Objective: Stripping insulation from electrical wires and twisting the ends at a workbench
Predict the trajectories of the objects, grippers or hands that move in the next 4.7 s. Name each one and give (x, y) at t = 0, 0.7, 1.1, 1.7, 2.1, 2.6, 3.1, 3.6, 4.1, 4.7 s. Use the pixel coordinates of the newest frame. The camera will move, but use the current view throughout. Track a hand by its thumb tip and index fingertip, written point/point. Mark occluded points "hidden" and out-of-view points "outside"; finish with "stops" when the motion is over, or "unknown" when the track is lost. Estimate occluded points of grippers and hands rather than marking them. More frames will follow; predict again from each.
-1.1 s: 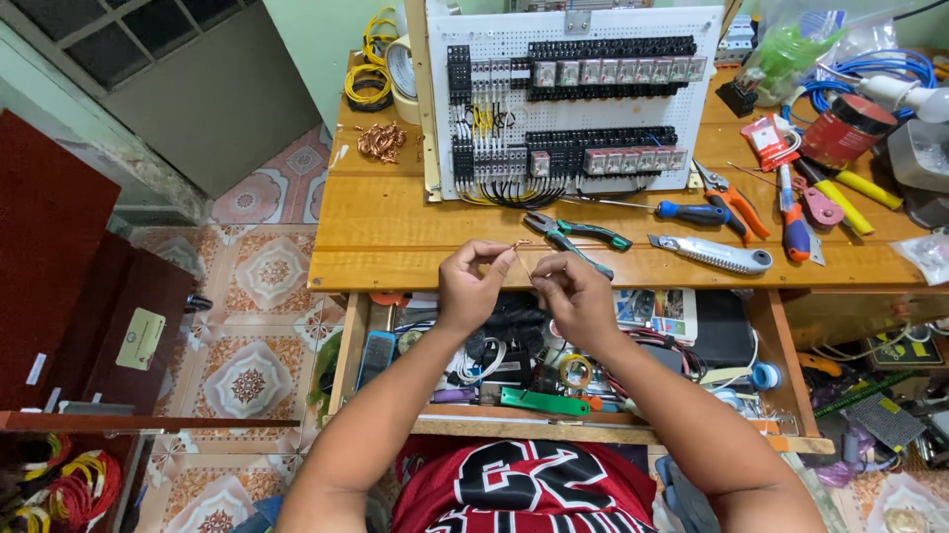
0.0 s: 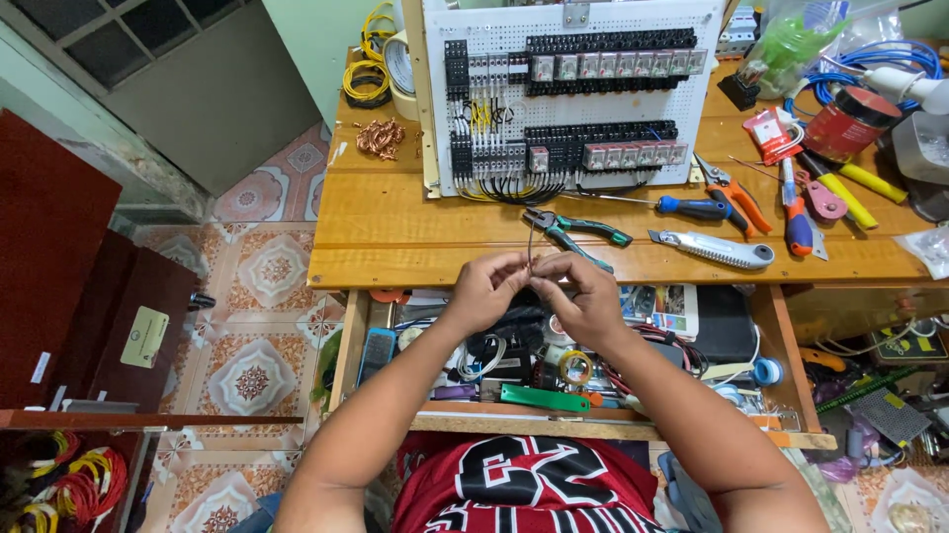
short black insulated wire: (529, 250) (537, 248) (532, 251) (537, 274) (533, 248) (524, 255) (502, 252) (492, 218) (484, 242) (502, 236)
small twisted copper wire bundle: hidden (514, 270) (518, 278) (525, 294) (514, 247) (499, 232) (468, 217) (456, 212) (476, 238) (477, 234)
left hand: (531, 274)/(533, 261) (515, 261)/(521, 253) (526, 284)/(523, 274) (524, 294)/(527, 295) (519, 240)/(520, 239) (507, 221)/(510, 216) (472, 208)/(478, 203) (468, 213)/(461, 202) (490, 247)/(479, 229) (487, 244)/(485, 223)
right hand: (531, 280)/(534, 277) (543, 267)/(545, 262) (535, 283)/(535, 274) (547, 298)/(558, 323) (526, 270)/(540, 292) (518, 271)/(530, 292) (507, 289)/(520, 308) (493, 282)/(500, 285) (491, 269)/(491, 242) (506, 256)/(503, 249)

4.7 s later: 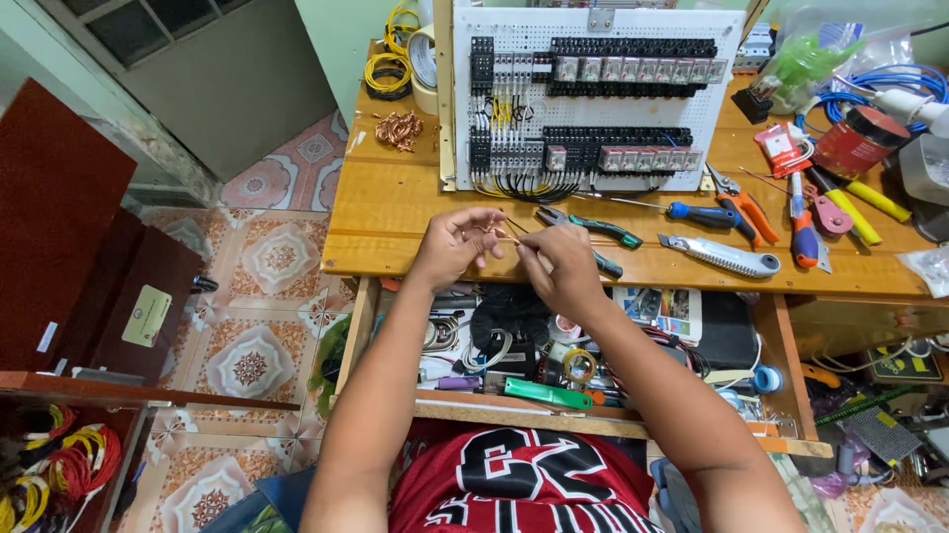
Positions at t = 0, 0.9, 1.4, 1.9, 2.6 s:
small twisted copper wire bundle: (492, 227) (493, 238) (491, 231) (498, 225) (505, 242)
left hand: (502, 237)/(501, 217) (502, 243)/(492, 230) (504, 233)/(516, 228) (505, 238)/(504, 223) (519, 258)/(511, 246)
right hand: (521, 250)/(518, 243) (515, 257)/(512, 245) (526, 248)/(519, 241) (525, 248)/(518, 239) (525, 253)/(537, 257)

